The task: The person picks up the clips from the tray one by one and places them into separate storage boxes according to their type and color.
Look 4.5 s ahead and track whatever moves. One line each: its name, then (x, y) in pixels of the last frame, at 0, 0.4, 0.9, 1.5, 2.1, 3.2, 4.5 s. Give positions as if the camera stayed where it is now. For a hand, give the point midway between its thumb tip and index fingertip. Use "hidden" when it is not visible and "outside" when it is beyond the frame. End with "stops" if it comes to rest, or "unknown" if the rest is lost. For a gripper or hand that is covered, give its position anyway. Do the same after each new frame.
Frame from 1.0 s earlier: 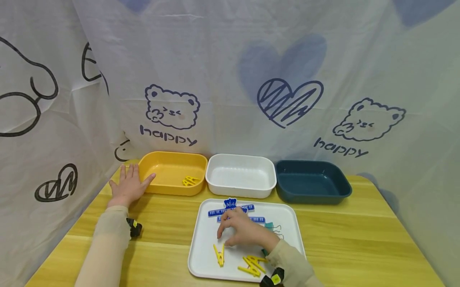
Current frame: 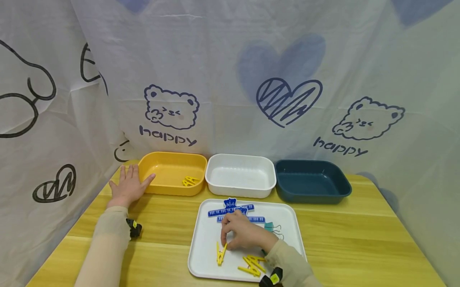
yellow clothespin: (221, 255) (219, 251) (219, 243) (217, 231) (205, 207) (191, 183) (189, 169)
right hand: (224, 242) (224, 240) (225, 233) (223, 224) (212, 205) (199, 184) (194, 171)

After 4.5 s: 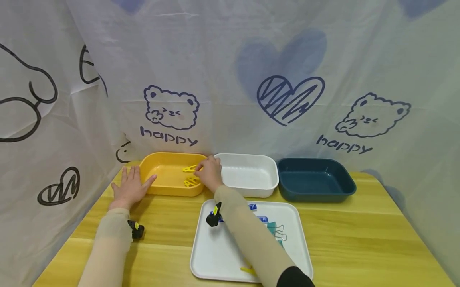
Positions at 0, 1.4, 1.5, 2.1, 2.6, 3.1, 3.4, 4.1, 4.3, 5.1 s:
right hand: (196, 171) (200, 168) (200, 167) (199, 166) (199, 167) (198, 167) (196, 166) (203, 167) (208, 168) (223, 181)

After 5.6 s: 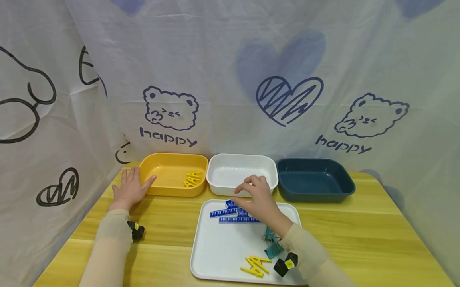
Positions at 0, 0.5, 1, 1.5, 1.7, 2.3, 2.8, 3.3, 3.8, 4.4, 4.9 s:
yellow clothespin: (257, 263) (257, 263) (257, 263) (257, 263) (257, 263) (257, 264) (258, 262) (258, 254) (254, 250) (238, 242) (222, 235)
right hand: (232, 194) (243, 205) (251, 224) (258, 244) (258, 249) (259, 257) (259, 253) (257, 248) (254, 243) (238, 234) (224, 227)

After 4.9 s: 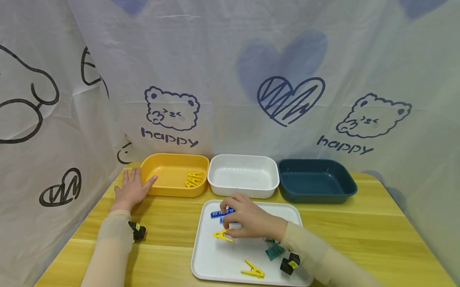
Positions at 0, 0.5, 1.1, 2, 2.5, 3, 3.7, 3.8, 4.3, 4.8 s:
yellow clothespin: (224, 235) (208, 225) (190, 205) (185, 179) (183, 179) (179, 182) (179, 183) stops
right hand: (225, 227) (211, 216) (195, 199) (186, 175) (184, 175) (182, 177) stops

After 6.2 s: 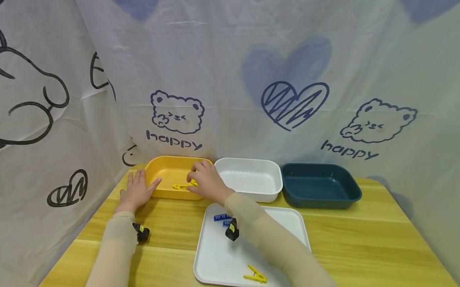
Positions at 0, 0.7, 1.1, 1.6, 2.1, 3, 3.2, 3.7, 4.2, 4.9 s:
yellow clothespin: (257, 277) (257, 277) (257, 277) (257, 277) (257, 277) (257, 277) (260, 278) (258, 277) (257, 274) (254, 261)
right hand: (189, 183) (209, 194) (223, 205) (239, 229) (250, 246) (255, 268) (257, 270) (258, 265) (256, 262) (255, 252)

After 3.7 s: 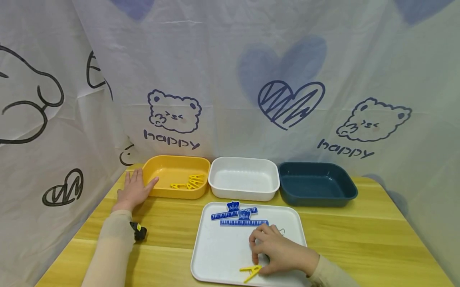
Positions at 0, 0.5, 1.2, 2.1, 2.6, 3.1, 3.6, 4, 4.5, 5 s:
yellow clothespin: (252, 272) (252, 269) (249, 257) (234, 236) (227, 222) (215, 212) (202, 199) (191, 189) (183, 180) (179, 175)
right hand: (255, 263) (253, 261) (252, 251) (238, 231) (230, 218) (219, 208) (208, 197) (197, 190) (188, 180) (185, 177)

